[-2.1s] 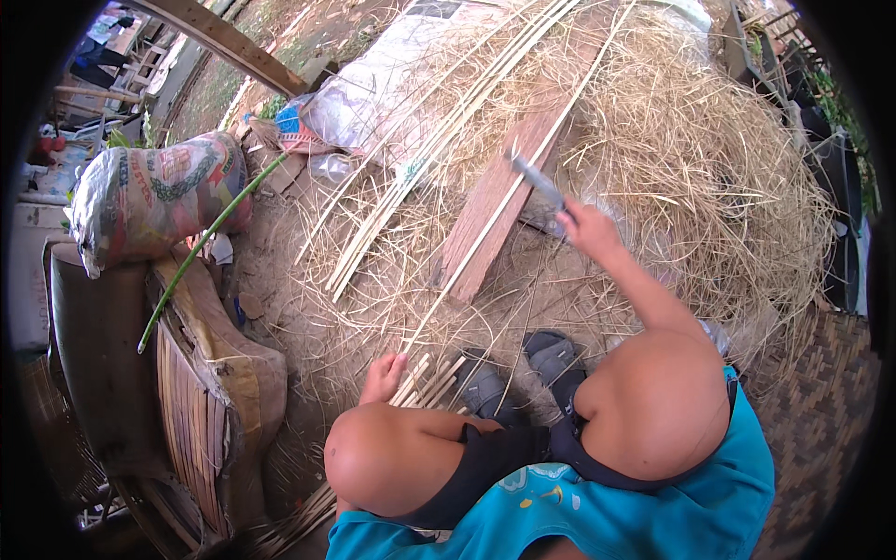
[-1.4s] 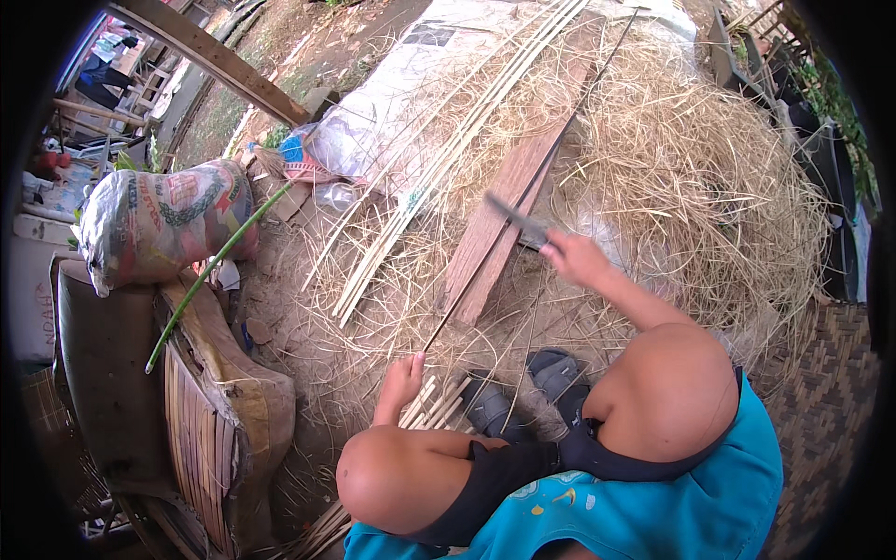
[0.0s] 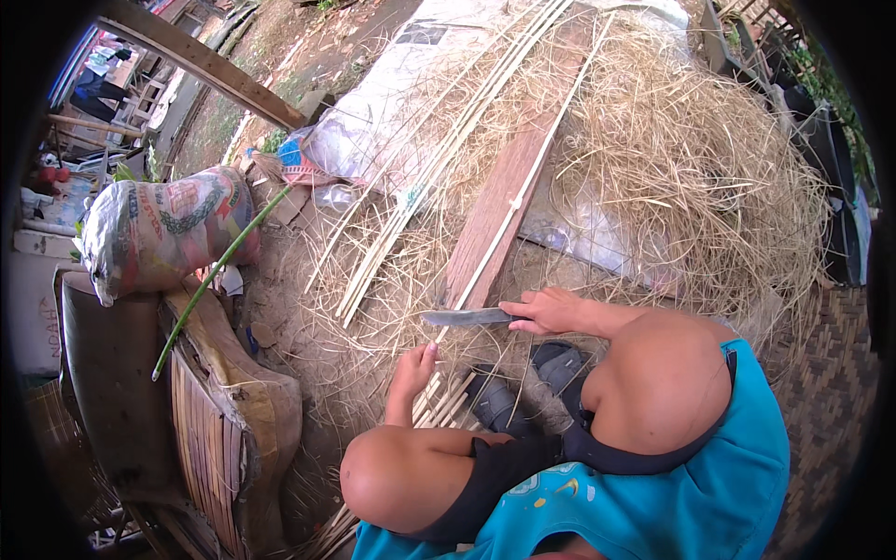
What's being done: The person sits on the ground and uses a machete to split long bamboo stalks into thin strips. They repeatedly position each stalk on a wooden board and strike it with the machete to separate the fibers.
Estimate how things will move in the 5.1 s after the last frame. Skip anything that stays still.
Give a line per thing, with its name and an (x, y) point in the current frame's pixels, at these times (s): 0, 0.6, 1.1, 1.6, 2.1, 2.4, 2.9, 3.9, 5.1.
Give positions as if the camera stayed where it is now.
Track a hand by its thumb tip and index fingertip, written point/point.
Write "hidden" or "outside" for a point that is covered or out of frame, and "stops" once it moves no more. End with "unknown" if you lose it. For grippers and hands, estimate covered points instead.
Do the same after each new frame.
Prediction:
machete with dark handle: (476, 316) (589, 147) (547, 181) (513, 222) (568, 156) (482, 284) (473, 299) (555, 181) (626, 131)
thin bamboo strip: (515, 206) (502, 209) (513, 206) (511, 196) (497, 234) (510, 220) (515, 192) (515, 215) (514, 239)
left hand: (427, 352)/(427, 370) (395, 388)/(396, 401) (417, 370)/(412, 380) (423, 352)/(424, 372) (383, 415)/(385, 434) (438, 349)/(433, 355) (442, 333)/(441, 348) (419, 366)/(420, 385) (405, 399)/(402, 410)
right hand: (517, 305)/(514, 284) (604, 172)/(609, 174) (567, 208)/(572, 202) (541, 247)/(542, 231) (582, 184)/(587, 183) (516, 308)/(512, 286) (520, 285)/(517, 264) (569, 212)/(575, 200) (631, 151)/(638, 151)

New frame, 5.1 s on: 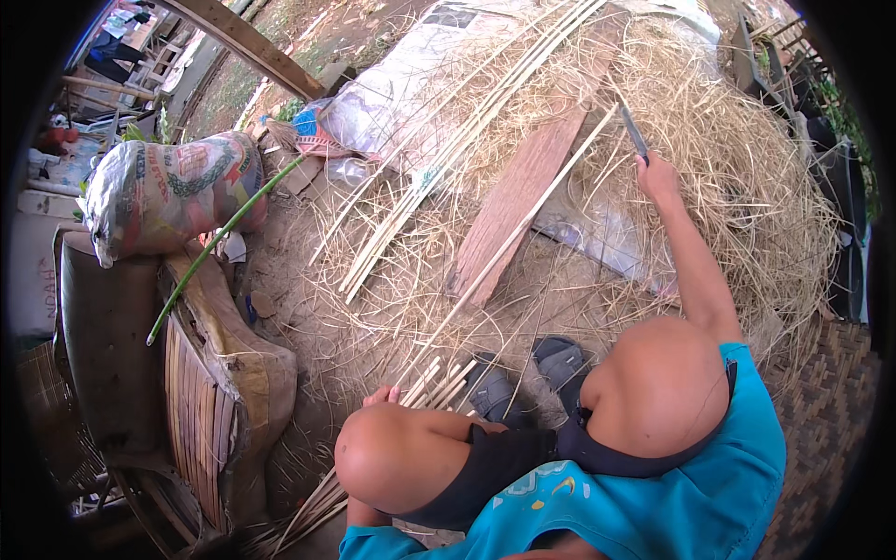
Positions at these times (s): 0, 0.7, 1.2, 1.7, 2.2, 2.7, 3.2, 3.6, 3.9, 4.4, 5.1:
machete with dark handle: (634, 134) (581, 158) (499, 232) (455, 326) (513, 222) (532, 188) (598, 149) (481, 279) (561, 169) (546, 187) (532, 207)
thin bamboo strip: (515, 234) (498, 220) (484, 234) (489, 225) (484, 246) (482, 246) (469, 283) (486, 246) (481, 259) (466, 264) (474, 270)
left hand: (398, 389)/(393, 399) (418, 350)/(417, 361) (415, 368)/(414, 379) (437, 334)/(430, 345) (422, 364)/(413, 373) (409, 366)/(407, 379) (395, 399)/(396, 417) (442, 329)/(433, 335) (439, 337)/(432, 345) (426, 342)/(426, 355) (433, 335)/(433, 358)
right hand: (638, 155)/(645, 156) (596, 186)/(600, 188) (533, 252)/(531, 232) (501, 342)/(493, 322) (547, 242)/(545, 220) (556, 217)/(560, 202) (603, 173)/(610, 172) (527, 280)/(526, 260) (577, 197)/(584, 197) (563, 214)/(567, 205) (553, 242)/(557, 229)

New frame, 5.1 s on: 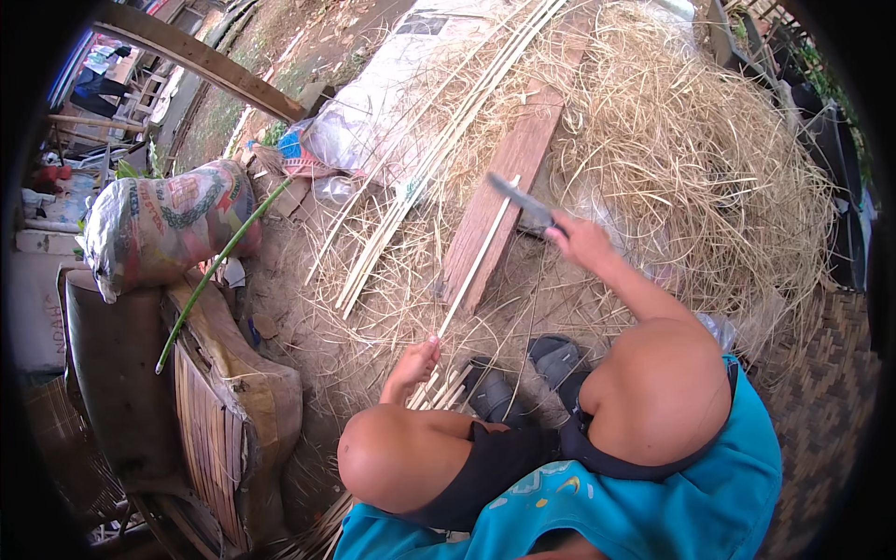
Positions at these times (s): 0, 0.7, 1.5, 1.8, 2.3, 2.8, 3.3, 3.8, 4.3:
machete with dark handle: (526, 203) (539, 205) (550, 221) (551, 219) (481, 316) (504, 191) (443, 389) (449, 367) (489, 203)
thin bamboo strip: hidden hidden (449, 132) (342, 83) (510, 161) (533, 151) stops
left hand: (435, 337)/(436, 360) (385, 411)/(376, 402) (375, 248)/(367, 250) (274, 183)/(267, 184) (469, 256)/(457, 260) (533, 153)/(530, 158) (529, 150)/(525, 154) (531, 147)/(532, 159) (533, 146)/(531, 162)
right hand: (549, 238)/(553, 224) (559, 237)/(562, 218) (568, 257)/(573, 236) (566, 256)/(573, 232) (521, 347)/(514, 346) (538, 255)/(539, 255) (514, 374)/(511, 377) (518, 365)/(518, 368) (512, 323)/(503, 314)

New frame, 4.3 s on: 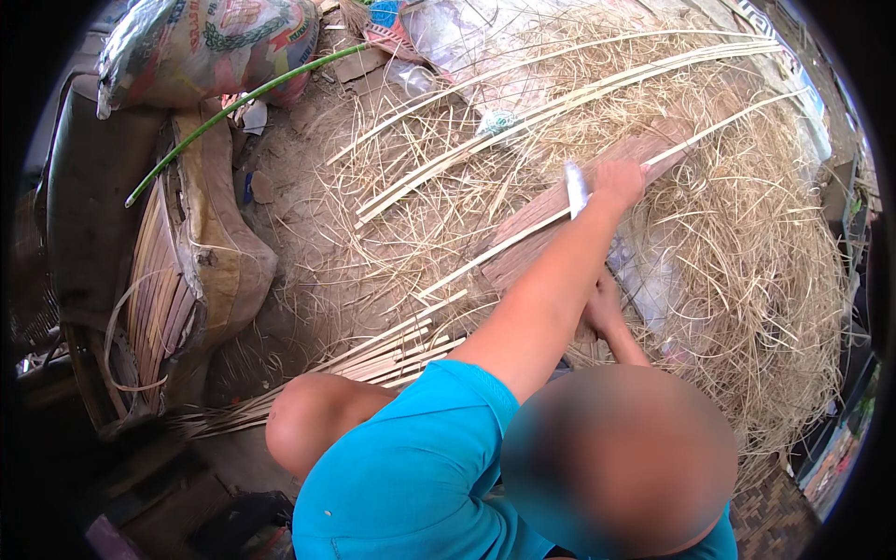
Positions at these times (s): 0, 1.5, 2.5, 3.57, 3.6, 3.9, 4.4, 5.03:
machete with dark handle: (578, 196) (415, 378) (569, 249) (681, 205) (674, 207) (651, 206) (701, 211) (506, 276)
thin bamboo strip: (633, 171) (621, 171) (643, 199) (616, 206) (611, 208) (615, 200) (603, 207) (616, 193)
left hand: (647, 169)/(633, 179) (637, 171)/(622, 173) (551, 229)/(558, 228) (454, 289)/(441, 295) (453, 290)/(439, 295) (453, 289)/(438, 291) (439, 289)/(428, 307) (422, 294)/(417, 313)
right hand: (532, 328)/(526, 311) (506, 398)/(499, 391) (568, 294)/(583, 286) (610, 260)/(622, 248) (610, 262)/(622, 251) (653, 250)/(659, 247) (694, 241)/(699, 240) (580, 282)/(586, 265)

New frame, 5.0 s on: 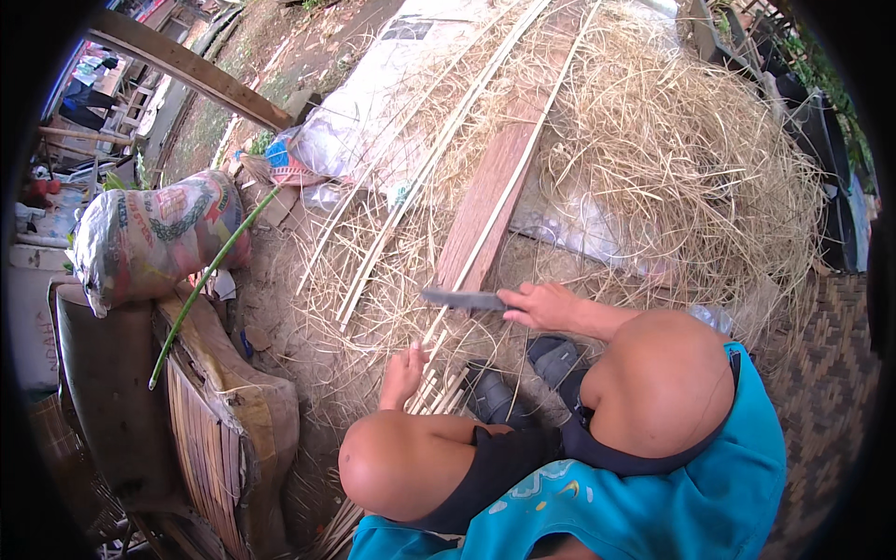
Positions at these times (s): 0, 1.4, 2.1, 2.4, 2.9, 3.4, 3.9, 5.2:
machete with dark handle: (468, 300) (588, 134) (566, 140) (477, 269) (498, 213) (544, 169) (518, 201) (471, 279)
thin bamboo strip: (514, 182) (518, 185) (509, 190) (503, 202) (497, 195) (514, 185) (516, 197) (491, 201)
left hand: (415, 352)/(423, 371) (414, 364)/(414, 377) (416, 369)/(413, 380) (436, 342)/(427, 353) (408, 372)/(414, 387) (416, 355)/(420, 371) (432, 350)/(426, 359) (435, 342)/(428, 355)
right hand: (525, 267)/(525, 251) (593, 165)/(599, 165) (580, 182)/(587, 178) (522, 284)/(520, 264) (528, 249)/(530, 231) (562, 198)/(566, 191) (543, 230)/(547, 216) (510, 297)/(505, 274)

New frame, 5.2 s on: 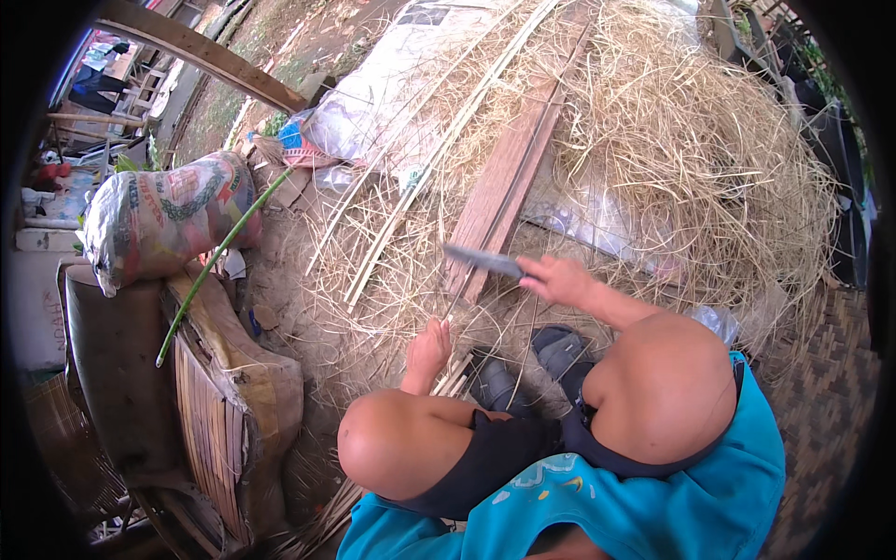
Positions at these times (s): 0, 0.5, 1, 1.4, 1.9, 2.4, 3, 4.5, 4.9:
machete with dark handle: (487, 262) (516, 201) (549, 167) (585, 131) (608, 135) (522, 197) (585, 143) (535, 191) (545, 200)
thin bamboo strip: (512, 185) (504, 201) (512, 200) (506, 224) (504, 205) (497, 216) (496, 234) (473, 265) (424, 364)
left hand: (446, 323)/(438, 335) (417, 353)/(423, 372) (433, 325)/(433, 344) (416, 359)/(414, 367) (433, 330)/(430, 339) (436, 340)/(434, 355) (434, 342)/(428, 352) (420, 351)/(420, 360) (366, 337)/(362, 329)
right hand: (525, 284)/(522, 259) (545, 229)/(547, 209) (568, 198)/(574, 191) (592, 170)/(597, 167) (620, 161)/(624, 162) (557, 221)/(561, 208) (599, 172)/(604, 172) (568, 215)/(572, 197) (565, 233)/(568, 218)

